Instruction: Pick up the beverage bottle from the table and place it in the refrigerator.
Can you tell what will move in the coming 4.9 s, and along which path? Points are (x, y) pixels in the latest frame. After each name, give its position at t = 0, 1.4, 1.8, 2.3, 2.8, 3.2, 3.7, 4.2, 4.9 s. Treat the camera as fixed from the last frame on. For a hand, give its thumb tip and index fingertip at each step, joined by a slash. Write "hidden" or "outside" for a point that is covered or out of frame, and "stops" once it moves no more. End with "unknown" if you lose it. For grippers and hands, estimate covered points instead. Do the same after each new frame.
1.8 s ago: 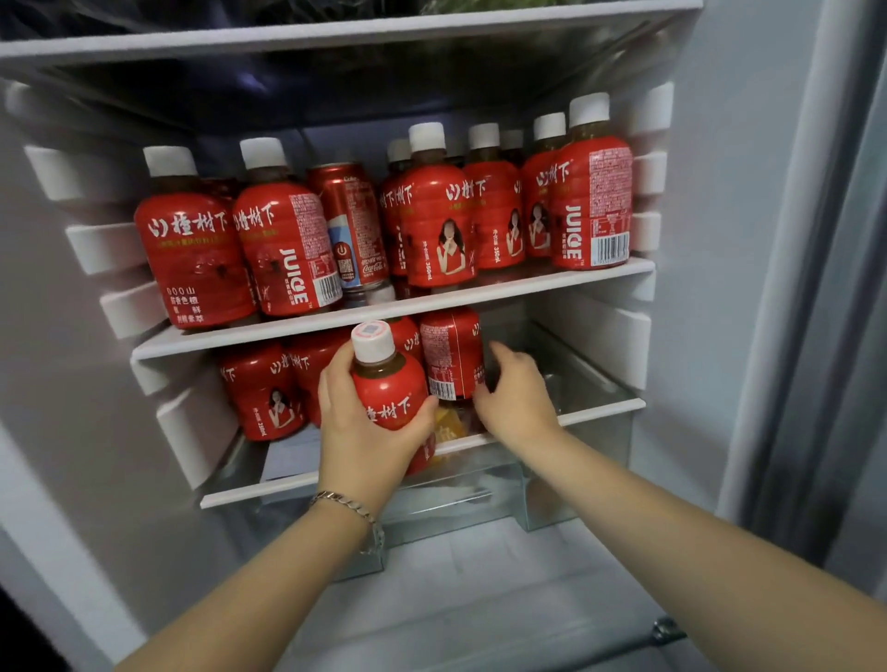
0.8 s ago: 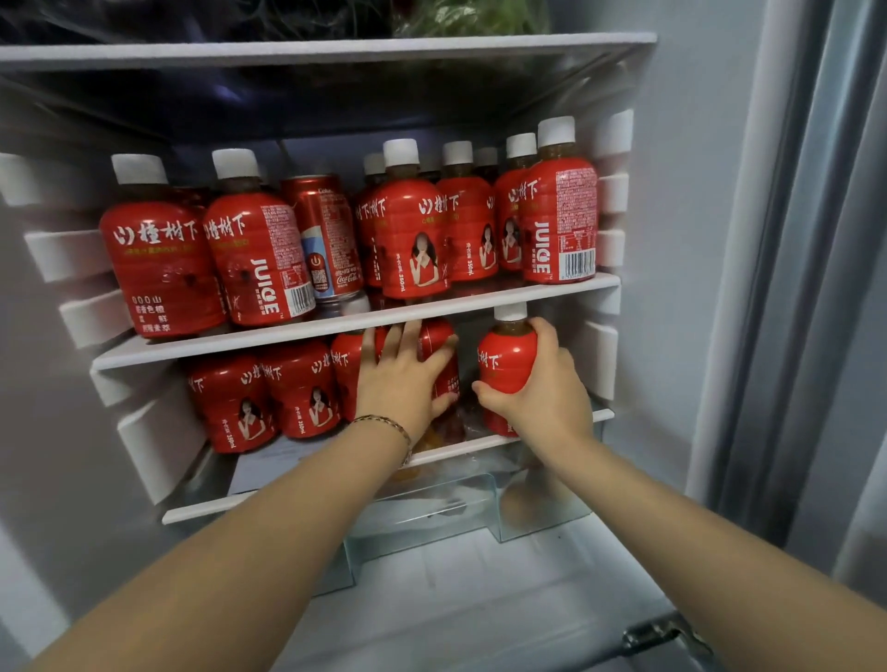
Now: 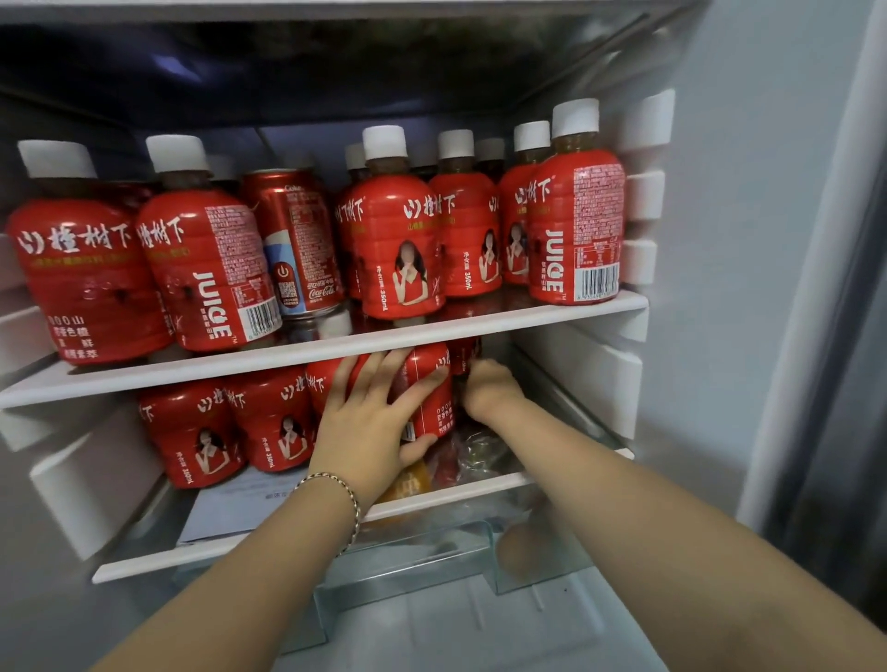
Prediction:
red juice bottle with white cap: (395, 236) (395, 236) (400, 229) (369, 408) (389, 433) (397, 428) (384, 427) (378, 425) (441, 446)
red juice bottle with white cap: (577, 215) (577, 215) (565, 204) (526, 362) (534, 406) (517, 386) (468, 371) stops
left hand: (426, 440)/(436, 363) (406, 241)/(377, 184) (444, 222)/(362, 171) (447, 441)/(357, 312) (427, 454)/(369, 370) (425, 460)/(399, 368) (418, 447)/(377, 362) (417, 444)/(376, 361) (486, 465)/(433, 353)
right hand: (462, 379)/(460, 379) (531, 196)/(539, 148) (508, 206)/(604, 119) (458, 395)/(525, 285) (487, 409)/(532, 336) (478, 383)/(525, 319) (439, 332)/(465, 324) (447, 340)/(467, 333) (404, 401)/(413, 374)

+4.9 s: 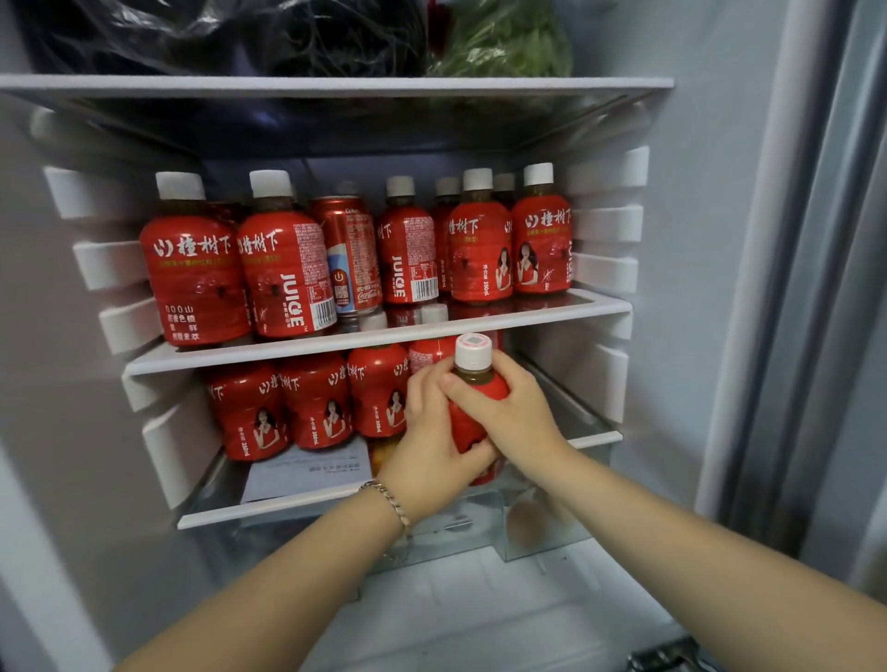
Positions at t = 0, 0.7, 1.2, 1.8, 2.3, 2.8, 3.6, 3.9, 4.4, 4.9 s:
red juice bottle with white cap: (475, 406) (524, 379) (492, 363) (497, 361) (484, 361) (465, 361) stops
red juice bottle with white cap: (194, 270) (194, 270) (194, 270) (194, 270) (202, 261) (212, 258) (191, 389) (241, 447) (240, 416) (223, 427)
red juice bottle with white cap: (286, 265) (286, 265) (286, 265) (286, 265) (277, 264) (291, 262) (319, 409) (328, 437) (310, 415) (302, 423)
left hand: (503, 434)/(460, 344) (437, 419)/(445, 351) (431, 417)/(440, 354) (384, 384)/(397, 350) (220, 247)/(157, 187) (238, 251)/(173, 209) (262, 406)/(166, 318) (288, 446)/(237, 383) (270, 425)/(206, 361) (267, 451)/(207, 367)
right hand: (439, 380)/(447, 358) (506, 339)/(521, 330) (465, 358)/(515, 322) (483, 419)/(483, 430) (234, 276)/(287, 179) (242, 270)/(326, 217) (279, 469)/(306, 339) (292, 479)/(320, 376) (277, 443)/(324, 349) (280, 465)/(319, 354)

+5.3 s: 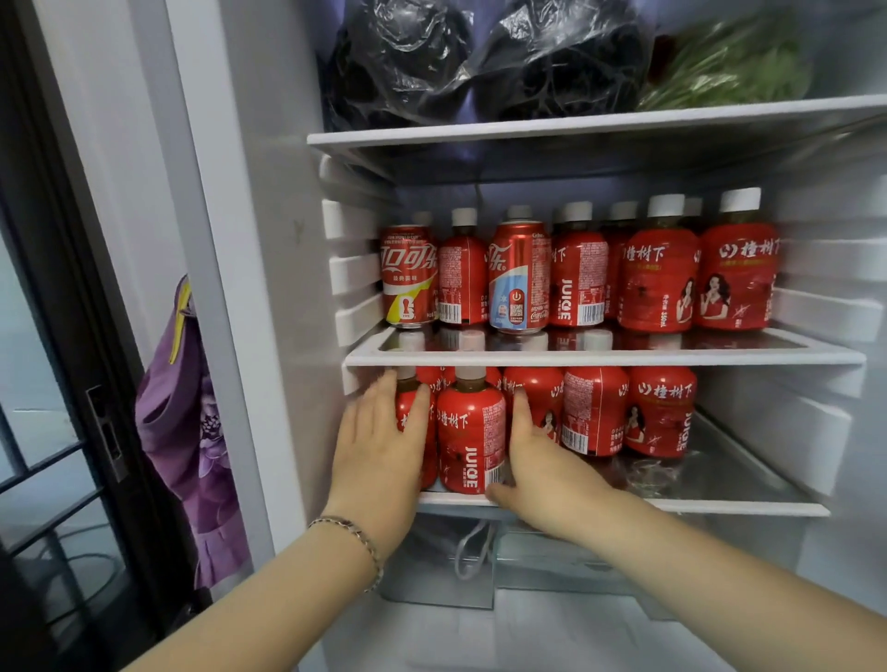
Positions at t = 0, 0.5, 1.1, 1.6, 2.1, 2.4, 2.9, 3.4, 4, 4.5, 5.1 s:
red juice bottle with white cap: (470, 432) (499, 423) stops
red and blue cola can: (518, 277) (514, 279) (535, 278) (636, 359) (636, 446) (613, 434) (599, 431) stops
red and yellow cola can: (409, 276) (413, 268) (416, 264) (485, 290) (556, 436) (543, 424) (532, 425) (532, 418) (536, 434) stops
red juice bottle with white cap: (660, 273) (660, 273) (660, 273) (660, 273) (660, 273) (660, 273) (660, 273) (660, 273) (653, 274) (681, 274) (724, 444)
left hand: (418, 473)/(416, 391) (442, 262)/(399, 195) (445, 263)/(411, 216) (544, 293)/(507, 234) (607, 449)/(577, 389) (590, 434)/(546, 375) (571, 455)/(555, 371) (572, 452)/(580, 401) (552, 324)/(538, 335) stops
right hand: (484, 475)/(513, 373) (495, 275)/(539, 192) (512, 280)/(574, 244) (600, 365)/(676, 286) (602, 456)/(647, 393) (583, 426)/(634, 367) (567, 444)/(634, 378) (638, 411)/(634, 382) (620, 268)/(699, 205) (626, 301)/(700, 205) (671, 445)/(742, 387)

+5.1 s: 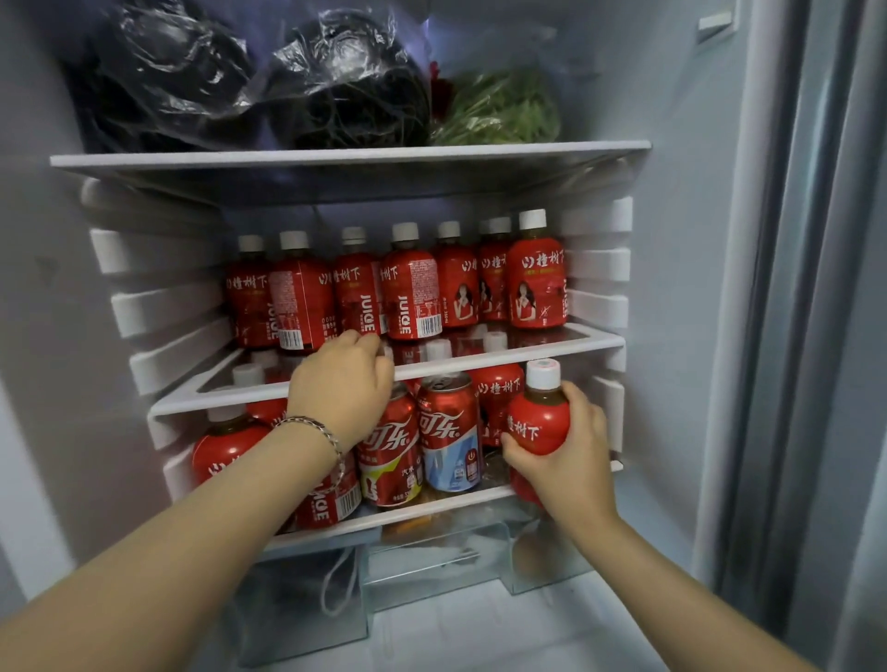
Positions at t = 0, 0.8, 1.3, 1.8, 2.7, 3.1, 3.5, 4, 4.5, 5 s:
red juice bottle with white cap: (541, 427) (508, 411) (510, 439) stops
red juice bottle with white cap: (301, 298) (301, 298) (301, 298) (308, 297) (246, 293) (243, 291) (238, 291) (237, 289) (237, 291) (230, 293)
red juice bottle with white cap: hidden hidden hidden hidden (294, 266) (297, 272) (279, 278) stops
left hand: (380, 342)/(378, 349) (381, 347)/(374, 352) (311, 314)/(308, 289) (333, 286)/(276, 236) (282, 335)/(214, 261) (275, 331)/(209, 262) (269, 328)/(212, 262) (260, 307)/(203, 232) (270, 393)/(221, 304) (248, 358)/(229, 286)
right hand: (500, 436)/(548, 376) (451, 442)/(530, 371) (406, 311)/(396, 303) (348, 303)/(338, 253) (289, 316)/(302, 249) (285, 322)/(321, 264) (284, 339)/(284, 314) (282, 346)/(269, 319) (279, 349)/(275, 311) (336, 278)/(326, 241)

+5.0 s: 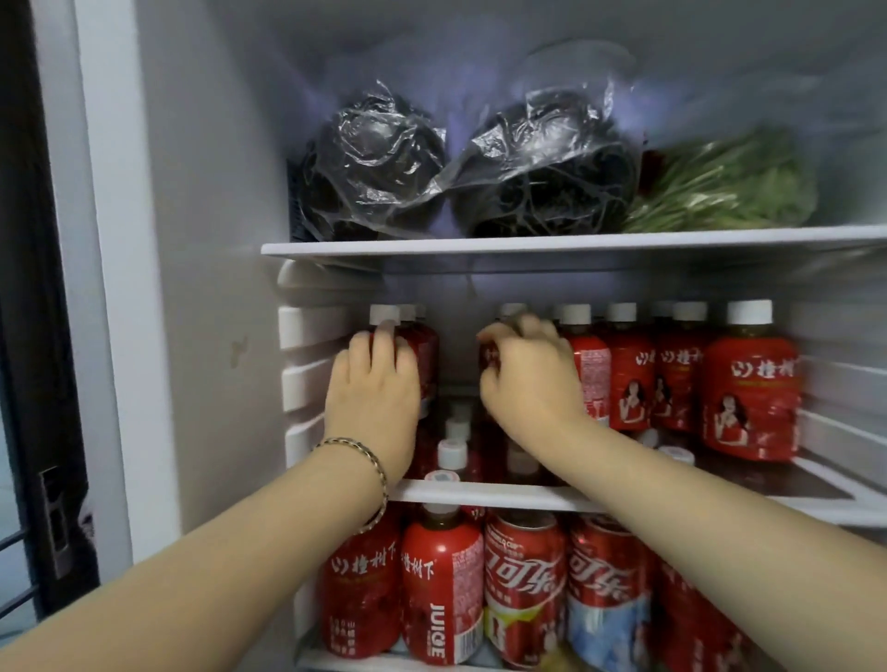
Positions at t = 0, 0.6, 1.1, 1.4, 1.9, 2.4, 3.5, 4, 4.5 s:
red juice bottle with white cap: (510, 353) (519, 371) (460, 381) (460, 380) (453, 380) (462, 372) (465, 366) (465, 370) hidden
red juice bottle with white cap: (582, 367) (582, 367) (582, 367) (582, 367) (582, 367) (582, 367) (582, 367) (621, 384) (464, 384)
red juice bottle with white cap: hidden (563, 350) (507, 348) (505, 346) (482, 350) hidden hidden hidden hidden
left hand: (391, 437)/(384, 359) (558, 357)/(516, 326) (499, 365)/(463, 280) (492, 385)/(450, 306) (458, 398)/(437, 327) (427, 394)/(439, 346) (436, 384)/(402, 301) (428, 397)/(428, 328) (426, 375)/(419, 323)
right hand: (491, 361)/(485, 319) (568, 398)/(587, 359) (494, 383)/(502, 334) (500, 375)/(524, 311) (491, 386)/(501, 342) (466, 368)/(453, 369) (449, 411)/(467, 367) (581, 384)/(660, 340) (456, 432)/(461, 385)

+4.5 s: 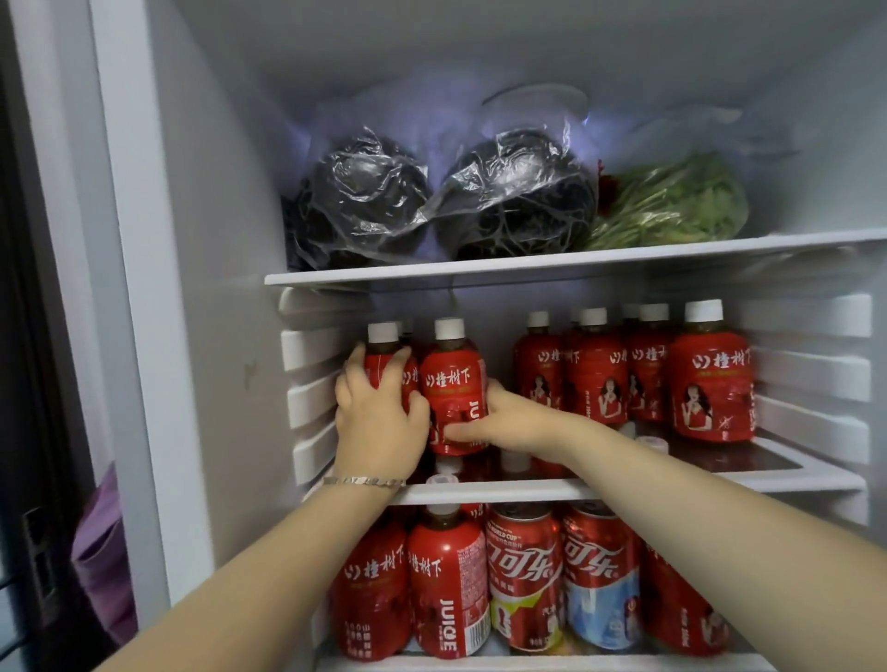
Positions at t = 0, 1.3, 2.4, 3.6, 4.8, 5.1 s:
red juice bottle with white cap: (387, 381) (387, 382) (382, 361) stops
red juice bottle with white cap: (597, 371) (584, 377) (361, 401) (349, 409) stops
red juice bottle with white cap: (539, 364) (539, 364) (539, 364) (536, 368) (435, 409) (437, 408)
left hand: (417, 386)/(407, 338) (422, 379)/(396, 336) (389, 473)/(371, 377) (441, 429)/(427, 395) (453, 422)/(429, 343) (470, 455)/(428, 358)
right hand: (448, 438)/(449, 394) (546, 385)/(563, 320) (411, 452)/(393, 417) (517, 364)/(557, 330) (438, 352)/(462, 339) (455, 345)/(446, 363)

